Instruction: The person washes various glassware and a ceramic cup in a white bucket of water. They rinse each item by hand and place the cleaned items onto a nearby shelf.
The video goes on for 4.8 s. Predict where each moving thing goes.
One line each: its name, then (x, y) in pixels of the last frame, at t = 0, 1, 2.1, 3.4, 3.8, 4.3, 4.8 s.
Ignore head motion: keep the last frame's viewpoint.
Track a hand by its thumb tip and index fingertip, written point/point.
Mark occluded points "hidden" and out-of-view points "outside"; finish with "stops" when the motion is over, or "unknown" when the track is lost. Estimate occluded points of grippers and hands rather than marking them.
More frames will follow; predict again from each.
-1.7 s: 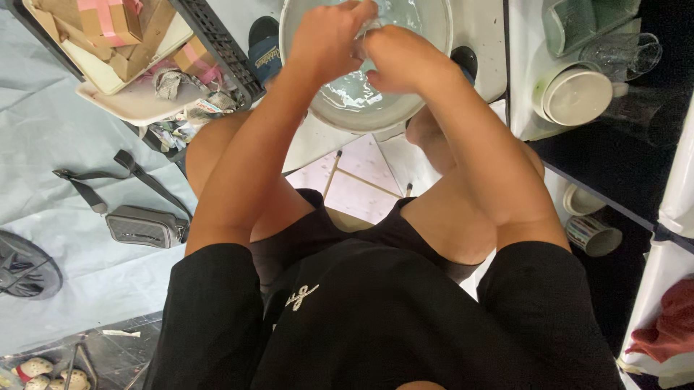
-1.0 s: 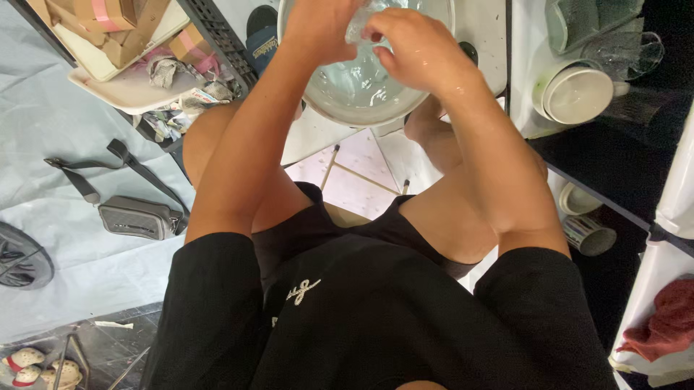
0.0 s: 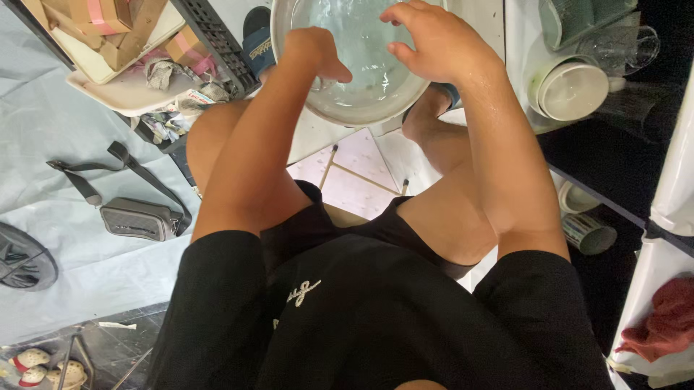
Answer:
clear drinking glass: (327, 71) (363, 35) (371, 28) (357, 35) (363, 36) (362, 32) (338, 50)
left hand: (338, 80)/(319, 66) (359, 64)/(354, 18) (354, 54)/(366, 14) (342, 63)/(363, 23) (359, 64)/(355, 22) (355, 57)/outside (331, 81)/(315, 27)
right hand: (393, 47)/(387, 16) (405, 37)/(379, 18) (372, 66)/(358, 53) (370, 67)/(359, 56) (367, 65)/(352, 55) (380, 43)/(358, 36) (397, 53)/(380, 32)

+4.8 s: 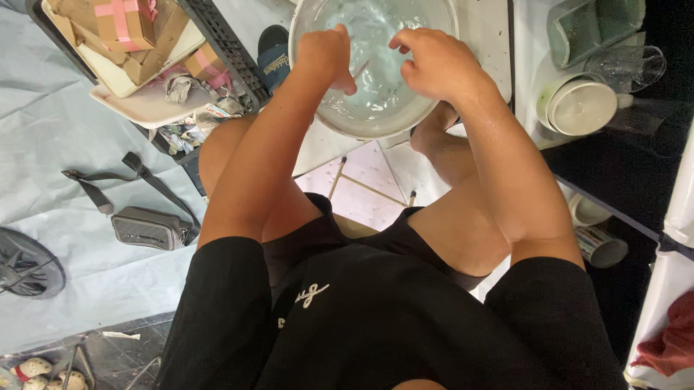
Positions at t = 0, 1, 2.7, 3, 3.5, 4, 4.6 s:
clear drinking glass: (354, 63) (422, 47) hidden hidden hidden hidden hidden
white ceramic cup: (583, 107) (583, 107) (583, 107) (583, 107) (562, 83) (567, 84) (566, 97)
left hand: (347, 92)/(332, 42) (434, 82)/(422, 39) (492, 193)/(531, 146) (473, 180)/(505, 138) (440, 182)/(463, 149) (435, 180)/(454, 146) (444, 146)/(458, 111)
right hand: (412, 64)/(396, 45) (423, 23)/(437, 12) outside (553, 103)/(586, 75) (512, 85)/(548, 85) (517, 91)/(543, 87) (519, 127)/(538, 111)

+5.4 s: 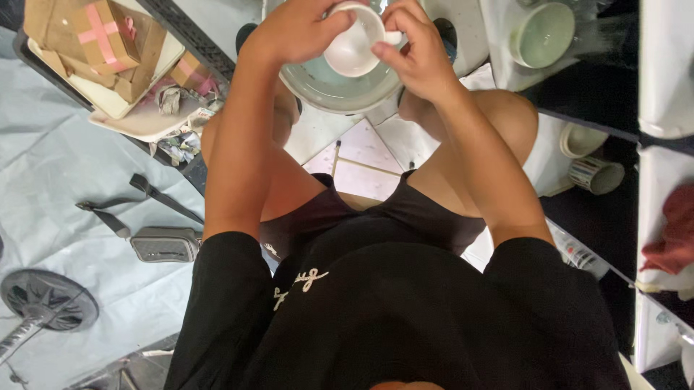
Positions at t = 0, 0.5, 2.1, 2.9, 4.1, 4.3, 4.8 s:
white ceramic cup: (354, 40) (354, 16) hidden (350, 19) (345, 17) (346, 17) (319, 43)
left hand: (349, 19)/(360, 7) (346, 10)/outside unknown
right hand: (373, 46)/(387, 31) (359, 22)/(378, 15) (374, 54)/(347, 21) (365, 47)/(342, 23) (352, 80)/(331, 42) (354, 82)/(331, 44) (364, 70)/(344, 41)

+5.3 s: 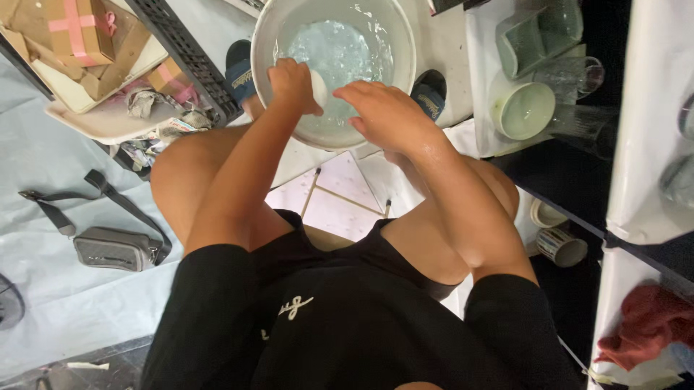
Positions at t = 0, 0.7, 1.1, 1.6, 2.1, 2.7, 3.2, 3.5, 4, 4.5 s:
white ceramic cup: (313, 90) (335, 73) (359, 74) (362, 75) (364, 72) (363, 78) (362, 76) (359, 75) (358, 67) (360, 66)
left hand: (318, 116)/(298, 74) (340, 99)/(324, 50) (355, 111)/(352, 47) (355, 111)/(349, 43) (358, 112)/(352, 48) (354, 114)/(355, 51) (352, 111)/(356, 51) (353, 111)/(355, 50) (351, 101)/(353, 42) (354, 96)/(355, 38)
right hand: (354, 122)/(338, 92) (363, 124)/(336, 109) (372, 94)/(345, 86) (365, 113)/(342, 89) (378, 107)/(357, 97) (380, 110)/(354, 86) (375, 110)/(353, 80) (375, 122)/(353, 103) (368, 121)/(344, 86) (375, 126)/(348, 86)

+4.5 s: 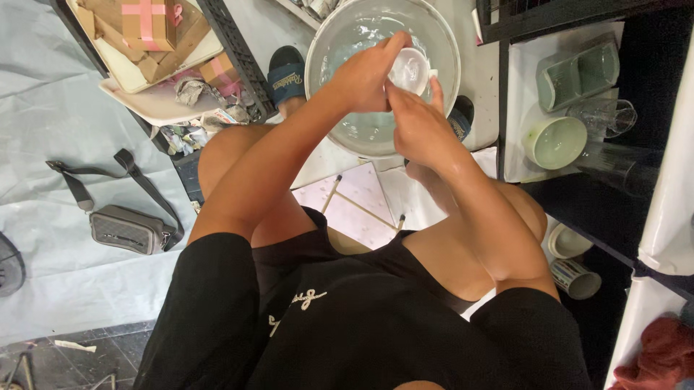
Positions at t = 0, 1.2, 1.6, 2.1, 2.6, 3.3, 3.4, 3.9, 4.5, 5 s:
white ceramic cup: (407, 71) (373, 76) (368, 80) (368, 88) (390, 69) (403, 69) (407, 71) (402, 76) stops
left hand: (396, 99)/(407, 44) (357, 104)/(370, 52) (366, 112)/(350, 65) (372, 111)/(357, 72) (386, 94)/(384, 47) (398, 98)/(398, 41) (399, 100)/(400, 44) (400, 107)/(395, 51) stops
right hand: (412, 129)/(391, 89) (406, 128)/(390, 99) (412, 116)/(405, 85) (425, 108)/(421, 75) (428, 103)/(423, 67) (422, 102)/(394, 74) (418, 108)/(393, 73) (411, 109)/(394, 106) (417, 100)/(393, 74) (422, 106)/(396, 90)

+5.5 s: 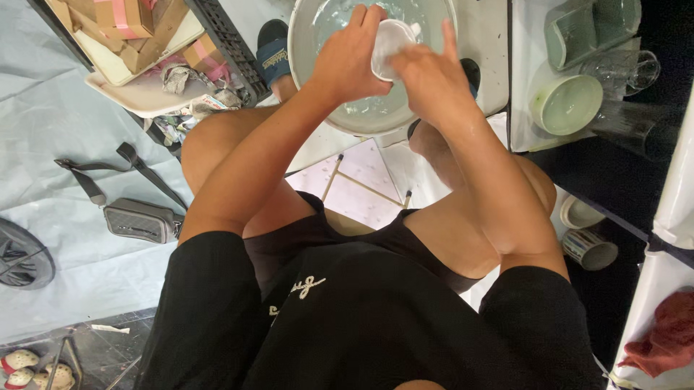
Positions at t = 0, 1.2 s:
white ceramic cup: (393, 49) (357, 46)
left hand: (386, 80)/(382, 21) (352, 76)/(344, 6)
right hand: (418, 79)/(388, 65) (417, 80)/(397, 51)

